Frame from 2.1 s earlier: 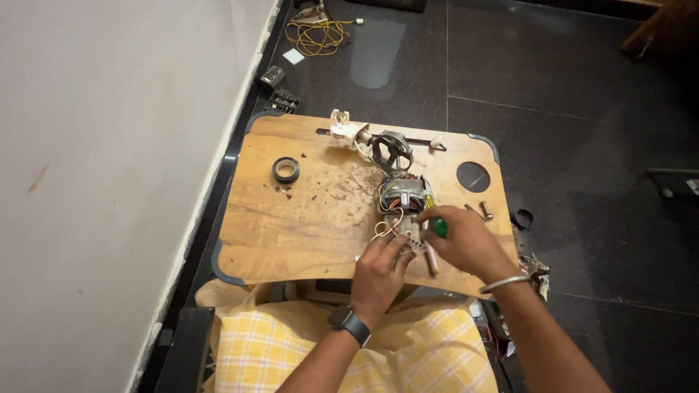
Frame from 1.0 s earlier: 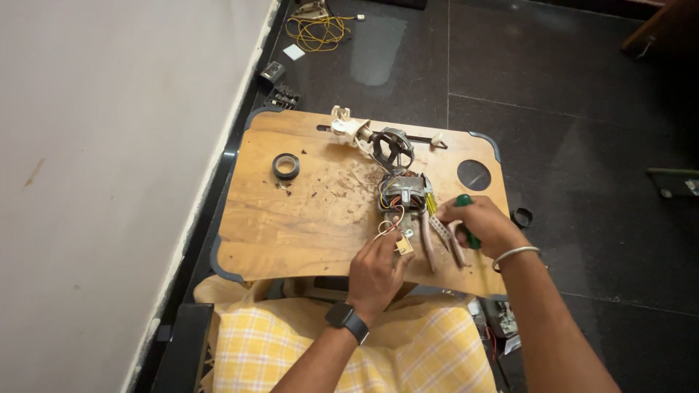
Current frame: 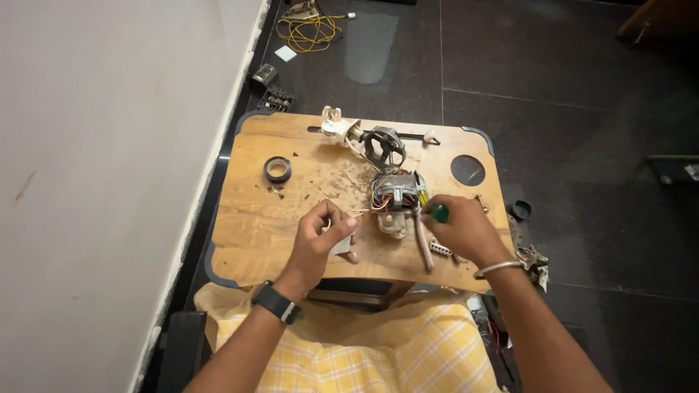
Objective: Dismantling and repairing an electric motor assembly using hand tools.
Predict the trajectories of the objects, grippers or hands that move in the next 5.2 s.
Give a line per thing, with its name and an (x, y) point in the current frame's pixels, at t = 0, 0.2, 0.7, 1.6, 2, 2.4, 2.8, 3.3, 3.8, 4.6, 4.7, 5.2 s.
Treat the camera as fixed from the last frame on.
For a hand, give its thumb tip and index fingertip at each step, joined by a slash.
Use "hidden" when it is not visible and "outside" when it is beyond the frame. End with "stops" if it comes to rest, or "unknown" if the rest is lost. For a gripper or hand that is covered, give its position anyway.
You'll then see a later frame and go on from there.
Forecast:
green-handled screwdriver: (439, 214) (421, 221) (405, 226) (430, 223) (421, 240) (399, 256) (408, 246) (428, 200) (439, 194) (449, 187) (446, 186) (421, 199)
small white box capacitor: (341, 243) (334, 238) (336, 253) (338, 267) hidden hidden hidden hidden hidden hidden hidden hidden
left hand: (351, 223)/(337, 229) (344, 222)/(328, 225) (352, 257)/(337, 254) (355, 258)/(354, 250) (348, 279)/(352, 266) (330, 226)/(330, 212) (322, 233)/(325, 229) (323, 233)/(328, 231) (329, 231)/(330, 231) (322, 232)/(328, 229) (320, 234)/(329, 229) (337, 221)/(338, 207)
right hand: (425, 220)/(424, 214) (403, 223)/(401, 215) (378, 228)/(385, 214) (413, 227)/(409, 222) (405, 251)/(403, 247) (393, 263)/(382, 249) (392, 259)/(380, 249) (409, 211)/(420, 208) (420, 200)/(421, 200) (424, 187)/(425, 188) (425, 185)/(428, 189) (405, 206)/(403, 178)

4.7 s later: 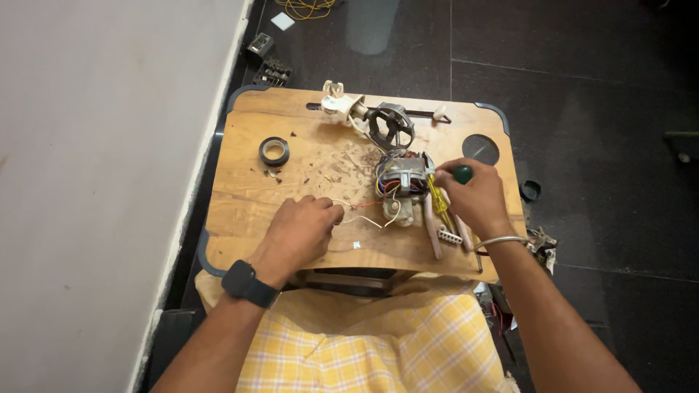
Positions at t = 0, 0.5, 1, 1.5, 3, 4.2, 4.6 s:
green-handled screwdriver: (463, 175) (436, 194) (492, 185) (481, 198) (440, 208) (393, 207) (478, 202)
electric motor with wires: (402, 177) (402, 177) (408, 180) (410, 180) (343, 172) stops
left hand: (323, 228)/(333, 222) (343, 215)/(344, 199) (425, 216)/(375, 156) (423, 218)/(370, 163) (358, 178)/(322, 171) (356, 184)/(309, 166) (356, 187)/(307, 165)
right hand: (439, 173)/(442, 178) (417, 198)/(416, 167) (447, 190)/(434, 167) (445, 202)/(442, 168) (418, 218)/(407, 211) (393, 214)/(405, 217) (472, 202)/(487, 208)

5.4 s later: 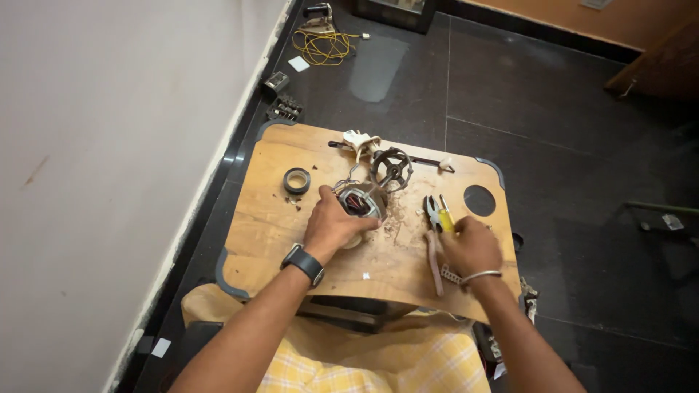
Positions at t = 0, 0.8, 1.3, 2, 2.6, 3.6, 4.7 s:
pink-handled pliers: (436, 234) (441, 236) (447, 222) (422, 211) (418, 208) (429, 243) (422, 242)
yellow tester screwdriver: (446, 221) (459, 238) stops
round metal motor end cover: (391, 169) (391, 169) (391, 169) (391, 169) (391, 169) (391, 169) (407, 162)
left hand: (377, 223)/(332, 197) (380, 229)/(333, 199) (380, 228)/(334, 196) (379, 225)/(339, 200) (379, 226)/(344, 196) (360, 236)/(344, 170) (332, 207)/(332, 191)
right hand: (445, 233)/(454, 231) (426, 272)/(459, 250) (452, 242)/(437, 237) (423, 243)/(434, 219) (422, 246)/(429, 220) (428, 270)/(451, 262) (359, 176)/(352, 168)

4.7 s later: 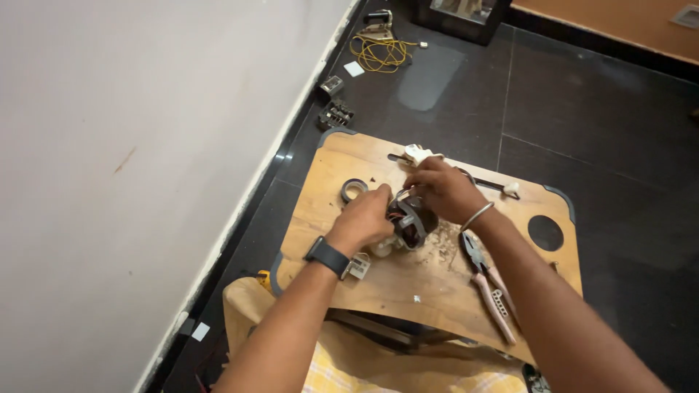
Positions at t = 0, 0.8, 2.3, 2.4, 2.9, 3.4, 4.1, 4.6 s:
round metal motor end cover: (461, 181) (447, 202) (439, 188) (438, 198) stops
left hand: (383, 221)/(384, 204) (394, 188)/(387, 192) (410, 199)/(407, 208) (406, 195)/(407, 206) (396, 178)/(405, 187) (416, 190)/(419, 183) (406, 180)/(411, 184) (422, 185)/(421, 185)
right hand: (413, 191)/(408, 183) (421, 199)/(419, 188) (439, 176)/(427, 165) (437, 177)/(428, 173) (433, 178)/(427, 177) (429, 179)/(425, 175) (430, 171)/(431, 169) (426, 173)/(426, 171)

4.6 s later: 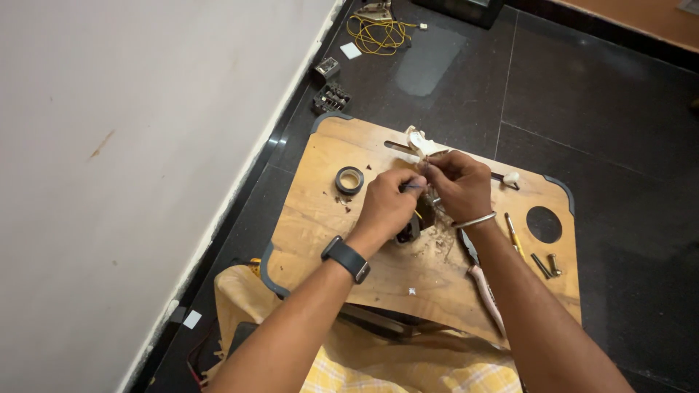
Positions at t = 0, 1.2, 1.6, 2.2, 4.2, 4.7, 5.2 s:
electric motor with wires: (415, 221) (413, 218) (412, 210) (414, 211) (410, 231) (394, 240) (394, 240)
round metal motor end cover: (435, 196) (453, 193) (455, 186) (459, 184) hidden hidden hidden
left hand: (423, 180)/(422, 179) (414, 198)/(391, 187) (423, 241)/(404, 176) (425, 237)/(394, 183) (418, 262)/(395, 204) (548, 306)/(549, 212) (589, 301)/(572, 244)
right hand: (427, 166)/(427, 164) (466, 164)/(464, 168) (461, 184)/(478, 182) (476, 180)/(474, 163) unknown

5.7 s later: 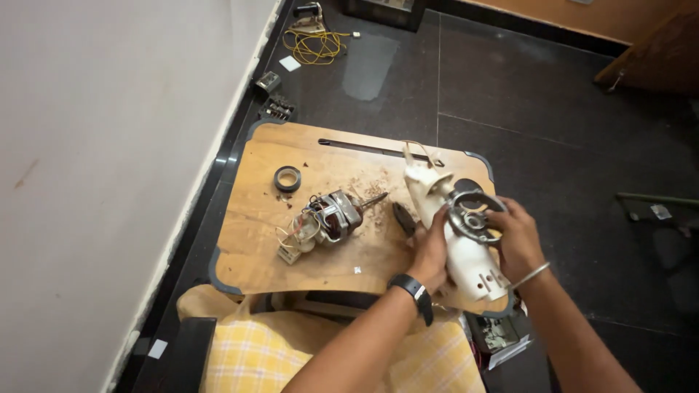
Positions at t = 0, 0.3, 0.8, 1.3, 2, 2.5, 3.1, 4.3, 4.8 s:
green-handled screwdriver: (462, 252) (462, 252) (462, 252) (462, 252) (462, 252) (462, 252) (494, 242) (523, 228) (446, 342)
pink-handled pliers: (408, 224) (408, 224) (408, 224) (408, 224) (430, 261) (390, 239) (375, 232) stops
round metal motor end cover: (476, 216) (461, 218) (451, 223) (436, 223) (448, 236) (440, 242) (437, 240) (436, 249) (436, 249)
white plastic fan neck joint: (428, 180) (423, 177) (407, 194) (402, 207) stops
long white fan switch housing: (459, 246) (447, 243) (440, 220) (458, 228) stops
white terminal connector strip: (437, 264) (437, 264) (437, 264) (437, 264) (437, 264) (437, 264) (437, 264) (388, 277) (385, 282)
left hand: (442, 208)/(445, 211) (429, 208)/(424, 209) (437, 237)/(435, 234) (374, 225)/(364, 206) (446, 245)/(426, 250) (435, 228)/(427, 235) (421, 236)/(409, 235) (380, 295)/(401, 279) (365, 336)/(372, 317)
right hand: (490, 212)/(483, 200) (474, 218)/(468, 209) (464, 226)/(471, 204) (440, 233)/(447, 206) (427, 282)/(457, 266) (389, 289)/(413, 275) (473, 246)/(475, 245) (520, 230)/(510, 223) (443, 343)/(440, 321)

